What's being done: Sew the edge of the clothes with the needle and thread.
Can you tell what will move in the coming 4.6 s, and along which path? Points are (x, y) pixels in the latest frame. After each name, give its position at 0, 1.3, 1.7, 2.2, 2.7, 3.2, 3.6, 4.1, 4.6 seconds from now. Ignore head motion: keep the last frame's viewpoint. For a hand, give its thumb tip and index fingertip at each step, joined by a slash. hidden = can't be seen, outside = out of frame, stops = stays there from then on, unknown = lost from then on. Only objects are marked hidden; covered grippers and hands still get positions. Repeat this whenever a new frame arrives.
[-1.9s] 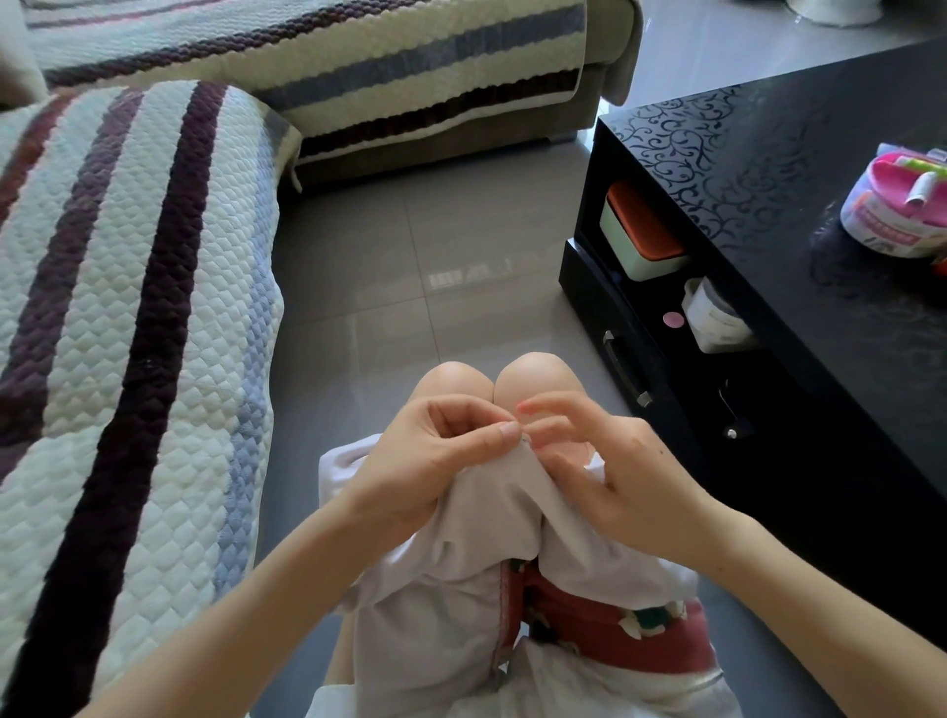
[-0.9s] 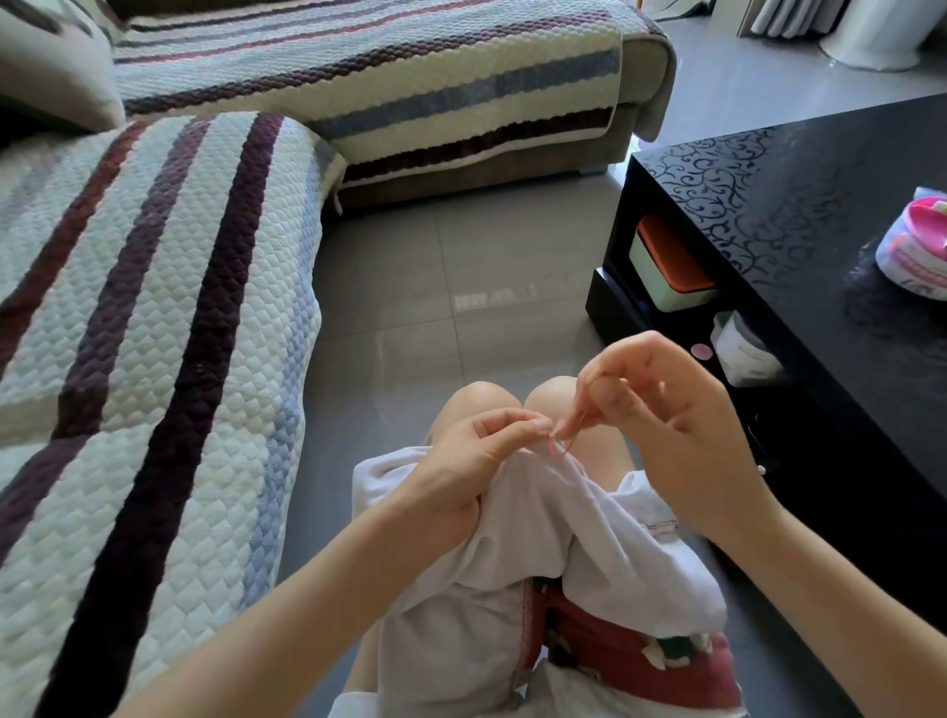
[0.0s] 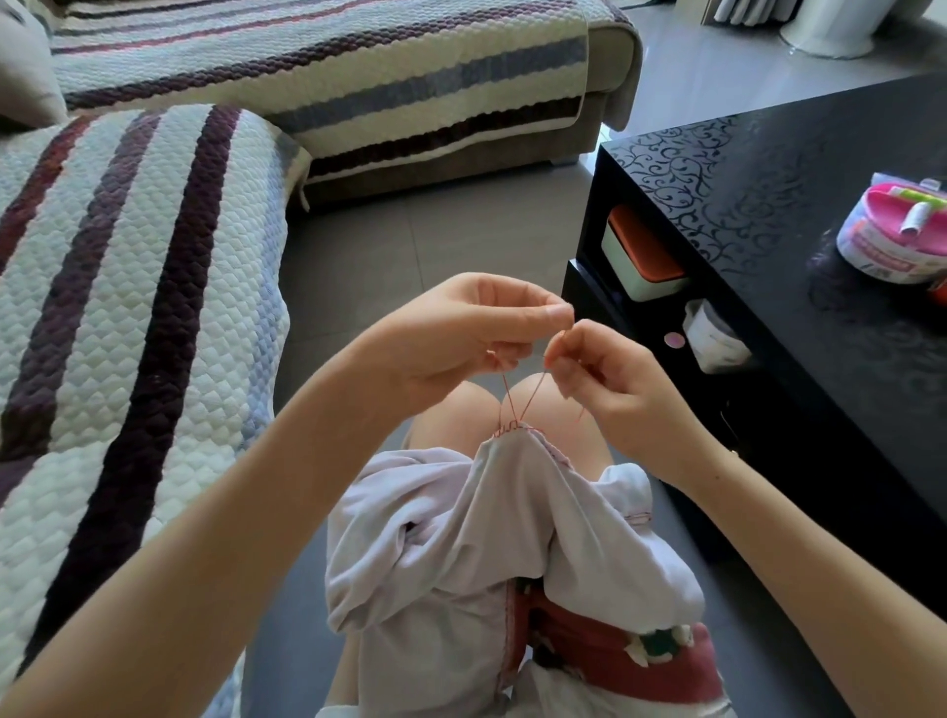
sewing needle with red thread: (559, 338) (673, 235) (559, 375) (571, 405) (636, 331) (540, 452) (537, 466) (535, 471) (544, 460)
left hand: (568, 325)/(570, 338) (549, 456)/(542, 464) (531, 471)/(526, 474) (538, 482)/(531, 482) (531, 486)/(527, 487) (533, 488)/(525, 485) (539, 475)/(530, 485) (543, 477)/(538, 489) (533, 459)/(542, 456)
right hand: (552, 361)/(550, 371) (666, 245)/(668, 238) (564, 364)/(545, 367) (558, 416)/(561, 425) (590, 346)/(605, 359) (553, 449)/(551, 460) (544, 463)/(541, 470) (539, 471)/(531, 479) (549, 460)/(536, 467)

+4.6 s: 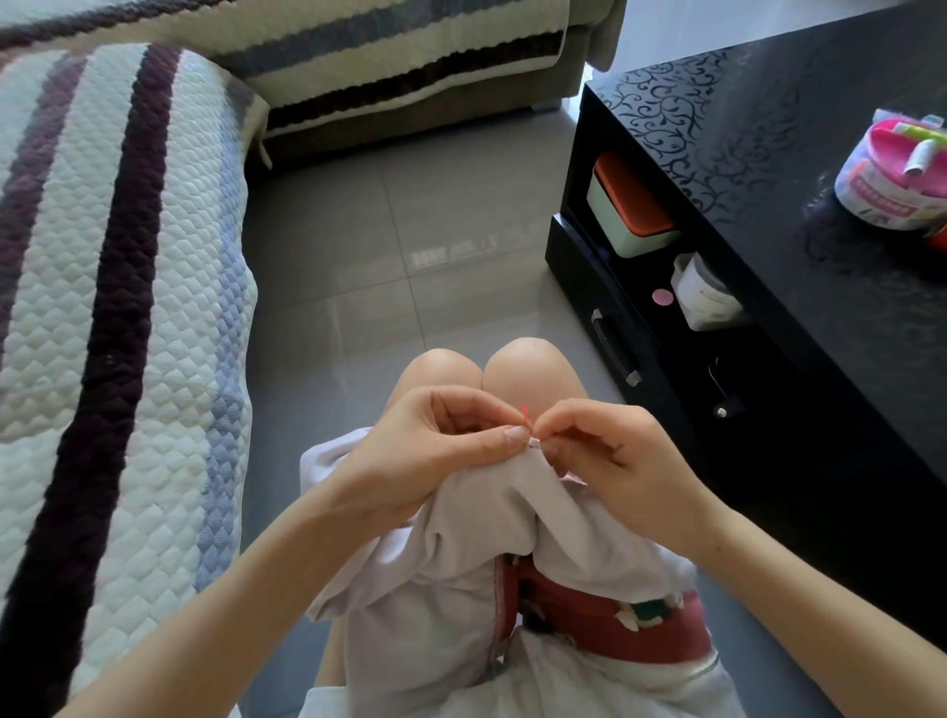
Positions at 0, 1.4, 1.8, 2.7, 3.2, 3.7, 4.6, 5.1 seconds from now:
white garment with red trim: (496, 551) (497, 564) (501, 570) (504, 566) stops
sewing needle with red thread: (533, 435) (663, 286) (559, 304) (721, 203) (599, 291) (568, 390) (590, 376) (528, 449)
left hand: (521, 437)/(531, 433) (511, 371)/(514, 373) (574, 292)/(569, 310) (577, 462)/(550, 455) (531, 467)/(530, 470) (536, 478)/(535, 480) (526, 477)/(525, 479) (524, 477)/(525, 479)
right hand: (538, 435)/(524, 443) (653, 302)/(651, 316) (557, 339)/(550, 355) (705, 192)/(691, 223) (604, 285)/(585, 282) (553, 397)/(560, 409) (599, 393)/(599, 400) (534, 439)/(525, 451)

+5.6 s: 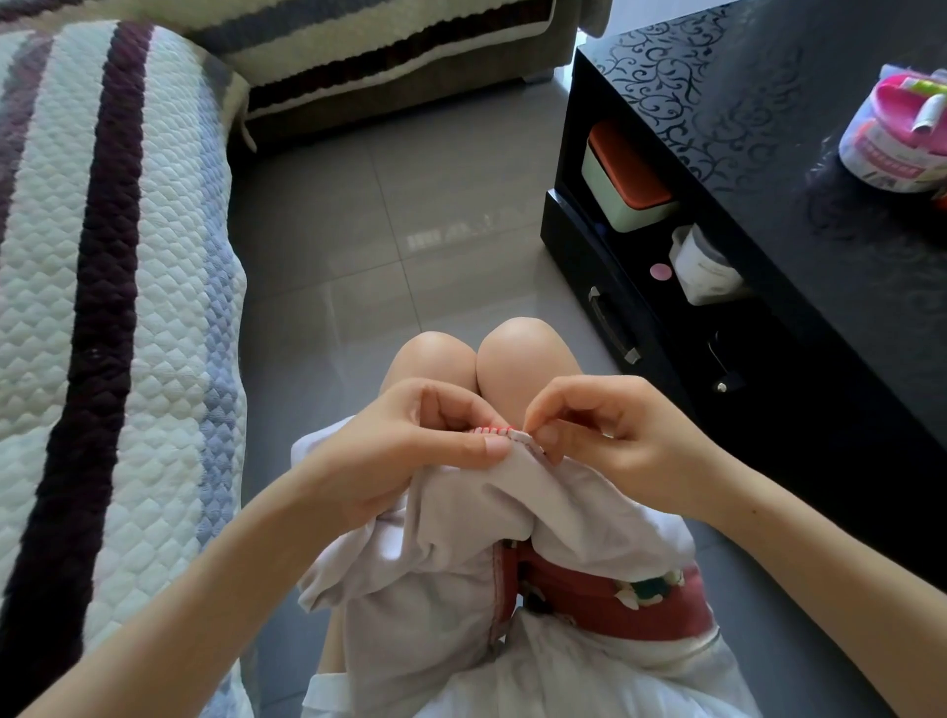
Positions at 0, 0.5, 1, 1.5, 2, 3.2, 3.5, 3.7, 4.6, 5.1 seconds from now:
sewing needle with red thread: (527, 434) (527, 427) (520, 427) (516, 416) (592, 337) (518, 397) (515, 393) (521, 395) (528, 377) (546, 294)
left hand: (514, 454)/(521, 456) (509, 451)/(519, 455) (512, 440)/(525, 440) (518, 415)/(524, 423) (508, 405)/(526, 426) (532, 423)/(522, 418) (510, 387)/(507, 385) (496, 391)/(487, 392) (494, 263)/(469, 283) (565, 250)/(535, 267)
right hand: (529, 431)/(520, 439) (530, 435)/(530, 425) (524, 439)/(511, 425) (524, 398)/(525, 403) (585, 337)/(587, 366) (514, 398)/(506, 396) (501, 420)/(496, 392) (504, 433)/(525, 439) (526, 418)/(541, 397) (541, 326)/(540, 341)

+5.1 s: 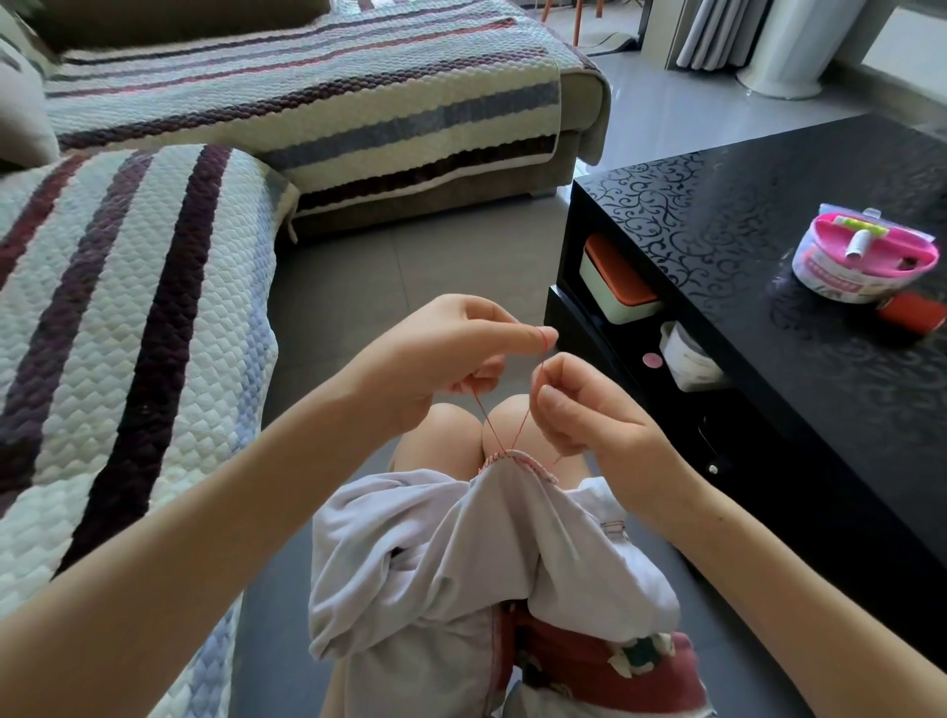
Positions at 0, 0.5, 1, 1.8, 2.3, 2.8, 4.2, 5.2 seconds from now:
white garment with red trim: (493, 586) (497, 586) (500, 586) (497, 592) (493, 594) (496, 591) (508, 572) (512, 568)
sewing needle with red thread: (542, 370) (565, 342) (655, 300) (522, 464) (556, 443) (621, 508) (536, 483) (539, 490)
left hand: (557, 339)/(534, 350) (558, 362)/(542, 390) (564, 480)/(543, 490) (528, 519)/(519, 511) (525, 531)/(510, 527) (516, 518)/(511, 517) (531, 497)/(533, 501) (540, 501)/(540, 501)
right hand: (538, 394)/(537, 406) (567, 323)/(554, 350) (650, 266)/(638, 292) (526, 459)/(513, 462) (530, 448)/(551, 459) (606, 553)/(661, 564) (541, 472)/(538, 486) (543, 483)/(539, 490)

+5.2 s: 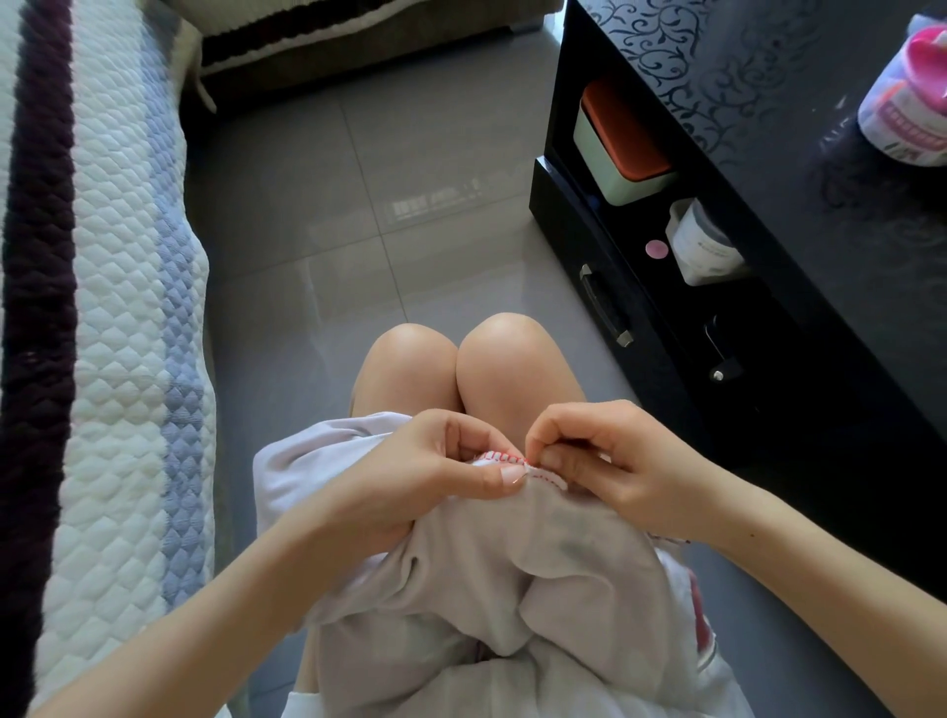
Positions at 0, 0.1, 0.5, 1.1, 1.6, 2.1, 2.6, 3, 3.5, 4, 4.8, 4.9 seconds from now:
white garment with red trim: (496, 574) (496, 576) (499, 592) (495, 614) (495, 604) (497, 607) (507, 654) (501, 625) (502, 609) (500, 616) stops
sewing needle with red thread: (528, 462) (528, 456) (533, 461) (516, 456) (515, 474) (726, 361) (585, 345) (650, 300) (882, 108) (765, 104) (557, 416) (549, 420)
left hand: (530, 479)/(530, 483) (529, 473)/(535, 478) (529, 462)/(537, 476) (531, 456)/(541, 467) (518, 453)/(528, 479) (525, 419)/(509, 416) (615, 343)/(610, 361) (593, 317)/(575, 334) (590, 503)/(559, 502) (578, 503)/(565, 510) (569, 520)/(508, 522) (574, 523)/(534, 525)
right hand: (534, 448)/(528, 467) (533, 448)/(525, 463) (541, 456)/(536, 468) (527, 454)/(511, 437) (532, 453)/(514, 469) (709, 388)/(683, 406) (603, 364)/(583, 383) (624, 330)/(621, 322) (836, 131)/(793, 155) (772, 74)/(763, 87) (552, 423)/(566, 432) (549, 422)/(545, 410)

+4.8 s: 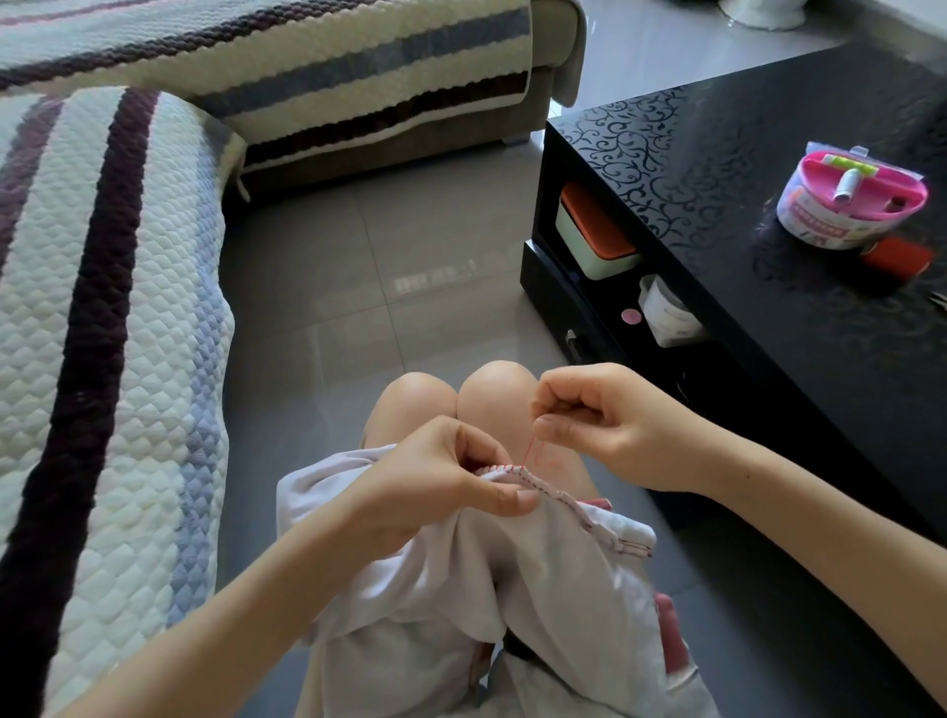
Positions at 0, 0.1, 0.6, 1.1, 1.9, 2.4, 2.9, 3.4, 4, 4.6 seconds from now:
sewing needle with red thread: (534, 423) (529, 428) (531, 464) (531, 470) (528, 480) (534, 476) (523, 463) (540, 442) (575, 386) (544, 373)
left hand: (544, 504)/(496, 503) (548, 504)/(517, 509) (523, 499)/(524, 493) (527, 498)/(523, 494) (530, 494)/(533, 495) (532, 480)/(535, 483) (520, 461)/(521, 470) (529, 445)/(532, 455) (507, 381)/(506, 390) (539, 367)/(541, 377)
right hand: (531, 428)/(542, 437) (528, 427)/(526, 422) (534, 458)/(535, 467) (536, 462)/(538, 472) (532, 472)/(535, 484) (544, 484)/(541, 489) (531, 457)/(523, 445) (551, 436)/(539, 445) (574, 380)/(567, 396) (553, 395)/(541, 363)

